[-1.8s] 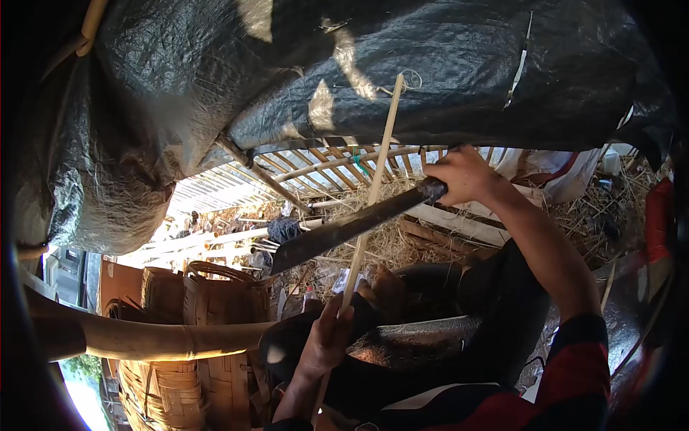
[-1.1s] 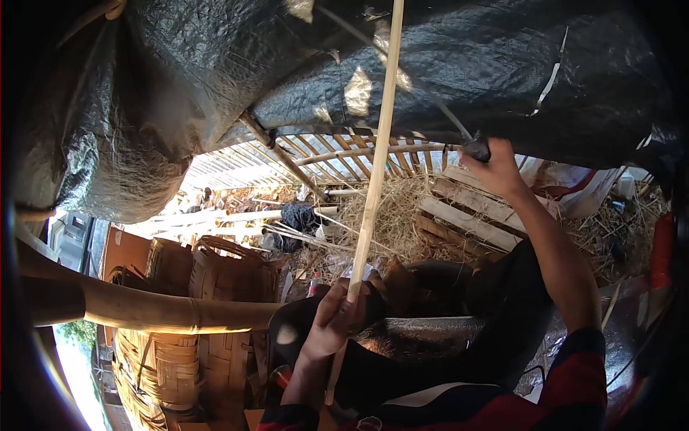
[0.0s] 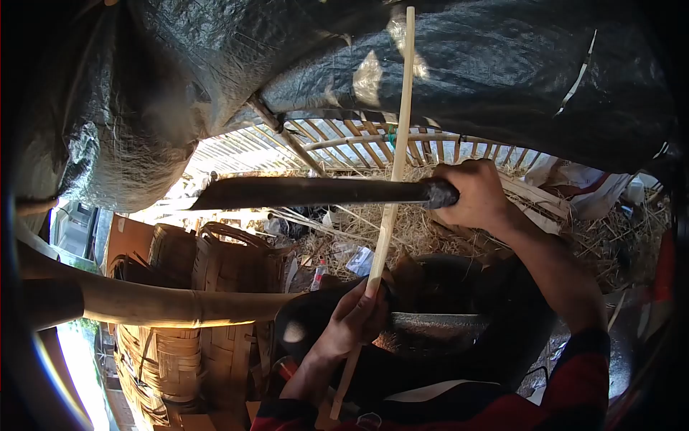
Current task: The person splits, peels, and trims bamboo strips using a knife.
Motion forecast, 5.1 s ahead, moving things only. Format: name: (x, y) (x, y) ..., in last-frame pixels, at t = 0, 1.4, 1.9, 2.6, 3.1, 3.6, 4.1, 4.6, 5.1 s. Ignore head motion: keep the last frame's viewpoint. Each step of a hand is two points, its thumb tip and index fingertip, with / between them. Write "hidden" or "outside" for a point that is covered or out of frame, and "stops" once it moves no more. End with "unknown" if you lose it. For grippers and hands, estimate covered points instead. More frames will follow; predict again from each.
long black-handled knife: (334, 192) (400, 199) (397, 190) (432, 136) (425, 140) (431, 146) (407, 188) (409, 206) (402, 199)
long pale bamboo strip: (389, 215) (394, 248) (393, 246) (388, 249) (386, 251) (391, 256) (394, 251) (400, 248) (393, 245)
left hand: (369, 288)/(376, 301) (386, 294)/(390, 289) (374, 305)/(373, 280) (377, 305)/(377, 294) (376, 307)/(372, 292) (384, 300)/(383, 302) (385, 300)/(383, 292) (389, 303)/(384, 298) (384, 305)/(378, 290)
right hand: (439, 200)/(437, 181) (476, 197)/(480, 189) (477, 190)/(480, 183) (496, 164)/(502, 157) (489, 167)/(492, 156) (492, 168)/(496, 160) (484, 190)/(485, 181) (483, 196)/(483, 186) (482, 193)/(480, 180)

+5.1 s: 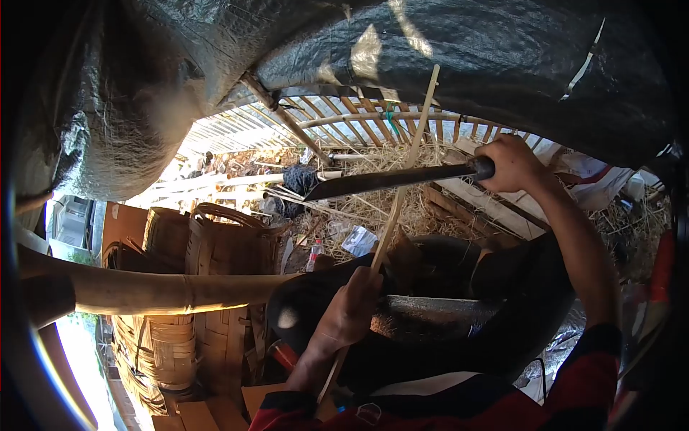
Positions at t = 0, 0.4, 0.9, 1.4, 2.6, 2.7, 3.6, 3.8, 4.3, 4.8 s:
long black-handled knife: (401, 178) (411, 160) (427, 142) (445, 119) (457, 66) (464, 59) (439, 86) (435, 99) (397, 201) (423, 178)
long pale bamboo strip: (390, 226) (388, 240) (388, 240) (388, 240) (206, 113) (244, 105) (436, 105) (435, 117) (364, 230) (327, 249)
left hand: (379, 290)/(374, 274) (378, 294)/(376, 277) (380, 292)/(376, 277) (377, 295)/(376, 281) (193, 96)/(241, 85) (247, 112)/(281, 103) (445, 201)/(443, 196) (395, 155)/(387, 152) (241, 127)/(313, 118) (307, 228)/(340, 238)
right hand: (485, 175)/(484, 161) (489, 180)/(491, 169) (498, 169)/(502, 159) (507, 157)/(510, 145) (485, 132)/(491, 129) (487, 126)/(493, 129) (436, 153)/(450, 157) (443, 165)/(454, 164) (421, 236)/(423, 221) (448, 240)/(450, 229)

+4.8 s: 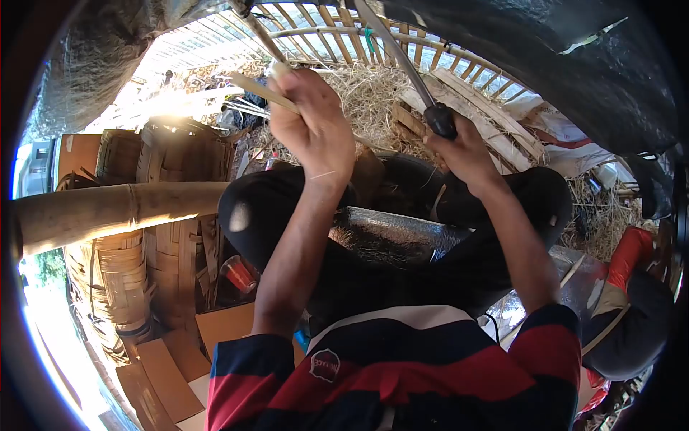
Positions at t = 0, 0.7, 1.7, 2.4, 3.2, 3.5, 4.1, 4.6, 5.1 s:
long black-handled knife: (409, 70) (358, 146) (343, 166) (311, 171) (365, 159) (364, 159) (373, 162) (382, 164) (313, 162)
long pale bamboo strip: (296, 110) (335, 156) (329, 173) (335, 171) (332, 164) (323, 155) (335, 144) (331, 148) (326, 145)
left hand: (275, 76)/(312, 102) (206, 155)/(267, 144) (199, 213)/(256, 191) (201, 208)/(259, 190) (188, 189)/(248, 177) (184, 169)/(239, 173) (200, 145)/(248, 160) (203, 146)/(253, 158) (199, 130)/(246, 149)
right hand: (430, 139)/(431, 130) (376, 230)/(387, 216) (377, 220)/(380, 212) (375, 224)/(375, 212) (396, 201)/(397, 194) (394, 199)/(397, 192) (403, 196)/(406, 191) (398, 194)/(399, 188) (374, 184)/(376, 174)

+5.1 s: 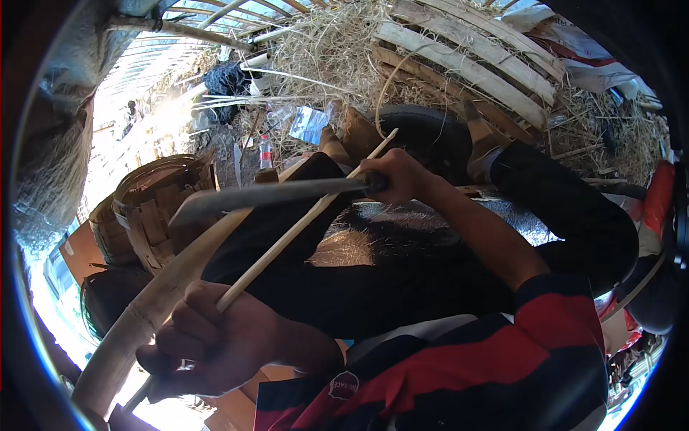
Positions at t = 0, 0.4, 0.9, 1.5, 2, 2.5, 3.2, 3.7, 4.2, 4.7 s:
long black-handled knife: (289, 192) (392, 133) (385, 124) (353, 122) (288, 172) (362, 117) (264, 171) (341, 127) (320, 133) (237, 223)
long pale bamboo strip: (274, 251) (275, 256) (252, 294) (185, 288) (216, 268) (218, 250) (202, 270) (208, 254) (217, 254) (218, 252)
left hand: (149, 395)/(190, 368) (153, 400)/(190, 369) outside/(174, 407) unknown
right hand: (373, 191)/(372, 177) (427, 167)/(427, 159) (423, 164)/(423, 154) (397, 161)/(397, 151) (367, 185)/(360, 170) (399, 156)/(399, 149) (345, 190)/(342, 178) (382, 159)/(383, 151) (367, 178)/(367, 170) (330, 217)/(325, 205)

